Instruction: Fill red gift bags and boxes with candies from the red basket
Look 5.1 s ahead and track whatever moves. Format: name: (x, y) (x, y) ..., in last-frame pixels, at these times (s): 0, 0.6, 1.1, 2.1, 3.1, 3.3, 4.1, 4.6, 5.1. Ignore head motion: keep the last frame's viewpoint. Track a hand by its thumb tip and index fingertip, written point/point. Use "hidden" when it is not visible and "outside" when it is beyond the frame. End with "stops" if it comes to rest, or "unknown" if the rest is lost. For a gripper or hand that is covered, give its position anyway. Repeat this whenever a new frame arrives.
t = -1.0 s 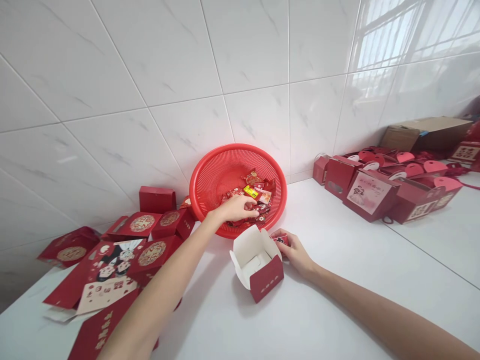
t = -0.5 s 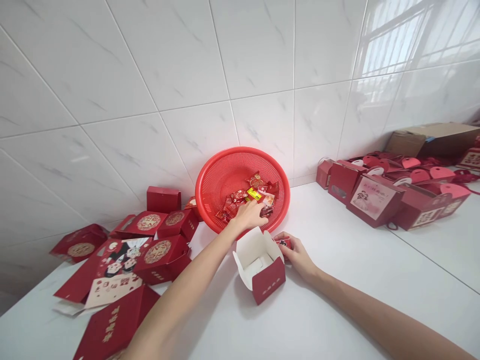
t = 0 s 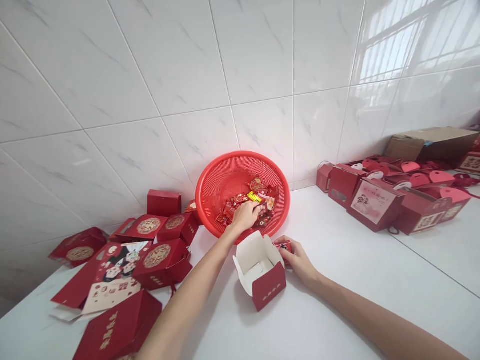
red plastic basket: (243, 196) (243, 196) (243, 196) (243, 196) (241, 212) (241, 219) stops
left hand: (258, 207)/(260, 211) (239, 201)/(239, 195) (236, 203)/(236, 195) (228, 203)/(236, 201) (259, 232)/(257, 237) (257, 237)/(255, 241) (244, 220)/(250, 204) (239, 220)/(244, 207) (253, 246)/(251, 245)

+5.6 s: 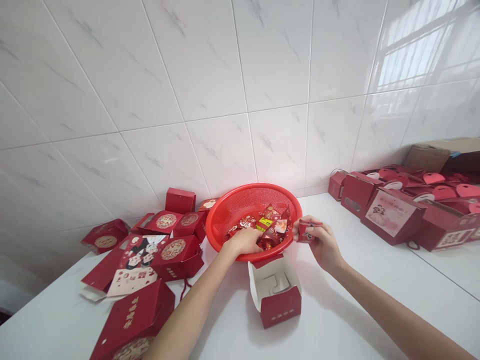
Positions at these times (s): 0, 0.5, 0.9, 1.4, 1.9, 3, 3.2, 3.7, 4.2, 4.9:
handful of red wrapped candies: (306, 232) (284, 204) (284, 204) (272, 212) (269, 212) (280, 204) stops
left hand: (259, 250)/(261, 250) (259, 237)/(266, 231) (258, 213)/(261, 206) (260, 211)/(260, 205) (266, 217)/(259, 203) (263, 251)/(263, 244) (263, 251)/(264, 240) (261, 248)/(259, 245) (266, 216)/(261, 215) (255, 204)/(251, 196)
right hand: (304, 228)/(300, 225) (279, 195)/(280, 196) (278, 205)/(280, 200) (267, 218)/(267, 209) (262, 212)/(262, 212) (277, 197)/(278, 200) (277, 196)/(279, 200) (279, 195)/(280, 198) (278, 196)/(279, 198) (276, 196)/(275, 200)

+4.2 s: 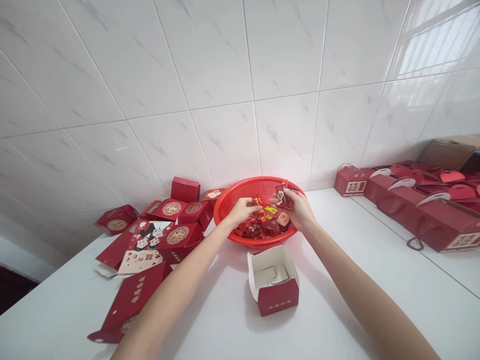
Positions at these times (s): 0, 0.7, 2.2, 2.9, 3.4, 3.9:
red gift box with gold lettering: (274, 280) (274, 280) (274, 280) (270, 279) (271, 281) (276, 299)
handful of red wrapped candies: (283, 196) (281, 198) (250, 280) (250, 280) hidden hidden
left hand: (267, 208)/(262, 207) (256, 195)/(252, 188) (249, 270)/(263, 248) (250, 287)/(268, 254) (261, 279)/(273, 252) (285, 295)/(279, 267)
right hand: (281, 188)/(281, 191) (278, 188)/(277, 192) (251, 239)/(251, 241) (283, 276)/(273, 246) (282, 287)/(273, 266) (279, 313)/(277, 272)

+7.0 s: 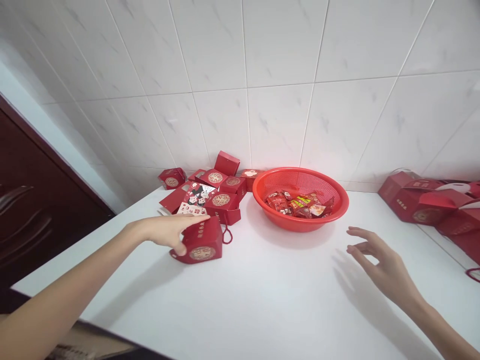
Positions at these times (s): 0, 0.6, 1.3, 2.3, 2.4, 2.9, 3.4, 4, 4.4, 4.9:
red gift box with rounded flaps: (199, 241) (291, 260) (295, 268) (301, 257) (304, 256) (314, 240) stops
left hand: (187, 253)/(210, 219) (272, 272)/(287, 238) (294, 228)/(286, 237) (284, 230)/(280, 225) (288, 229)/(281, 226) (281, 200)/(276, 206) unknown
right hand: (349, 245)/(347, 234) (302, 285)/(313, 245) (340, 278)/(326, 267) (317, 267)/(313, 246) (320, 266)/(317, 244) (337, 197)/(333, 196) (311, 190)/(308, 188) (304, 196)/(305, 193) (305, 184)/(304, 187) (312, 187)/(311, 182)

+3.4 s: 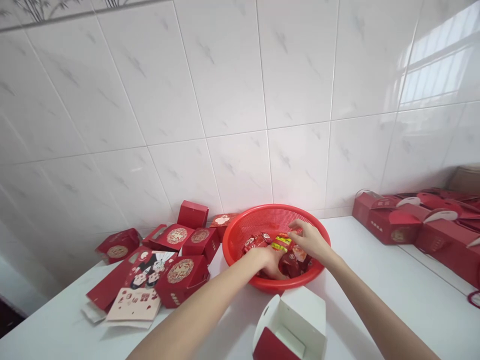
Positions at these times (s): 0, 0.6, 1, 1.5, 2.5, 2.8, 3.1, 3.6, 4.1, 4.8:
bunch of dark red wrapped candies: hidden hidden (282, 236) (286, 228) (291, 230) (293, 231) (294, 230) (295, 227) stops
right hand: (290, 233)/(287, 231) (285, 242)/(286, 238) (281, 230)/(283, 232) (290, 231)/(288, 224) (289, 233)/(292, 227) (289, 238)/(289, 226) (290, 237)/(291, 225) (291, 233)/(291, 227) stops

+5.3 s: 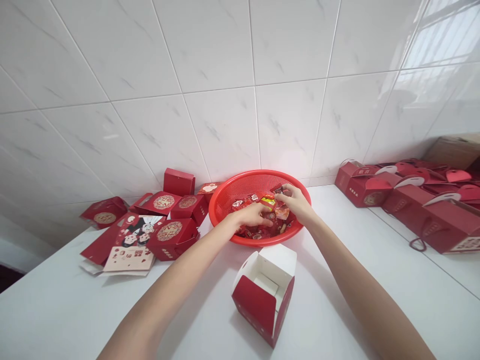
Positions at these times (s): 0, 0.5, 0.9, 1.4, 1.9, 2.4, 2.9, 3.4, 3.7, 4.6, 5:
left hand: (272, 224)/(269, 222) (256, 201)/(260, 193) (266, 238)/(281, 230) (258, 212)/(263, 210) (264, 223)/(263, 224) (267, 209)/(266, 211) (273, 196)/(273, 195) (263, 196)/(270, 189) (267, 199)/(269, 188) (249, 232)/(248, 218) (252, 219)/(253, 214)

